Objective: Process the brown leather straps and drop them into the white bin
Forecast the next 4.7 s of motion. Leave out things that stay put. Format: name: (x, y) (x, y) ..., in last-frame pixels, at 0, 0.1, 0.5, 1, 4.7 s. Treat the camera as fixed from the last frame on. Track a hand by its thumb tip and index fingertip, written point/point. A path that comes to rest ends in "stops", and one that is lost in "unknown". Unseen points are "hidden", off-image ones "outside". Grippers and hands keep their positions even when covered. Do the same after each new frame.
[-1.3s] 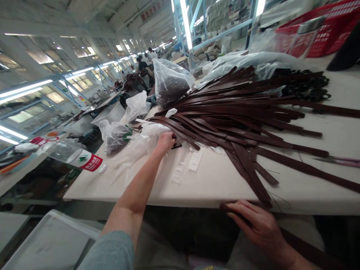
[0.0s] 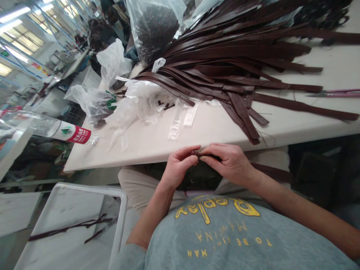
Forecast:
brown leather strap: (256, 168) (256, 168) (258, 170) (258, 169) (229, 163)
left hand: (197, 158)/(198, 147) (199, 157)/(200, 149) (192, 153)/(194, 150) (194, 155)/(195, 152) (153, 163)/(152, 160)
right hand: (203, 155)/(200, 157) (202, 155)/(199, 158) (204, 160)/(206, 159) (202, 163)/(204, 161) (223, 171)/(224, 172)

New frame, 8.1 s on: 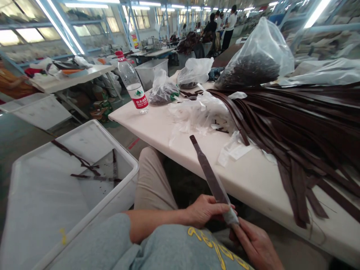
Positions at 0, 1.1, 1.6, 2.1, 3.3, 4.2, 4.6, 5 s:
brown leather strap: (225, 204) (242, 219) (267, 236) (302, 258) (233, 221) (256, 221) (279, 224) (288, 216)
clear plastic sleeve: (218, 191) (235, 203) (262, 225) (311, 263) hidden hidden hidden hidden
small brown leather loop: hidden hidden hidden hidden hidden hidden (228, 120) (241, 177)
left hand: (230, 204)/(231, 204) (237, 209)/(238, 204) (213, 169)/(211, 172) (240, 196)/(232, 185) (224, 215)/(221, 208) (219, 127)/(220, 127) (231, 122)/(229, 121) (241, 179)/(238, 172)
right hand: (233, 227)/(235, 241) (240, 225)/(238, 239) unknown

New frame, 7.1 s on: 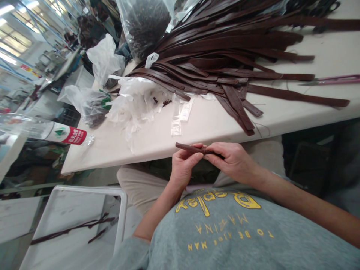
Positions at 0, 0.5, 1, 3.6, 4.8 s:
small brown leather loop: (202, 151) (201, 152) (207, 158) hidden hidden
left hand: (203, 155)/(200, 146) (200, 154)/(198, 146) (209, 163)/(208, 155) unknown
right hand: (206, 153)/(201, 154) (212, 157)/(213, 161) (211, 163)/(212, 166) unknown

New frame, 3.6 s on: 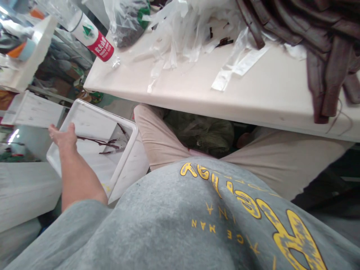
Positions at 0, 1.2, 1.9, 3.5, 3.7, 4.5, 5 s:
brown leather strap: hidden hidden outside (294, 122) (275, 132) (271, 141) (311, 157)

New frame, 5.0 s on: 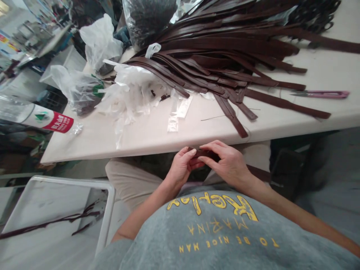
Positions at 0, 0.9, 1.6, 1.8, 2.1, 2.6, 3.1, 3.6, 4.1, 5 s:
brown leather strap: (250, 170) (250, 167) (213, 165) (217, 160) (218, 161) (246, 168) (246, 166) (264, 167) (260, 162) (258, 169)
small brown leather loop: hidden hidden hidden hidden hidden hidden (167, 95) (170, 110) (193, 149) (193, 152)
left hand: (198, 151)/(195, 152) (199, 159)/(198, 153) (201, 167)/(200, 161) (188, 135)/(189, 134) (164, 98)/(167, 97) (161, 99)/(163, 98) (165, 96)/(170, 95) (168, 106)/(169, 111) (191, 143)/(191, 144) (195, 144)/(194, 150)
right hand: (202, 154)/(202, 150) (205, 158)/(203, 159) (206, 162)/(205, 166) (208, 159)/(207, 161) (208, 158)/(207, 160) (207, 158)/(207, 161) (207, 157)/(207, 161) (215, 153)/(214, 155) (208, 149)/(207, 151) (207, 156)/(207, 159)

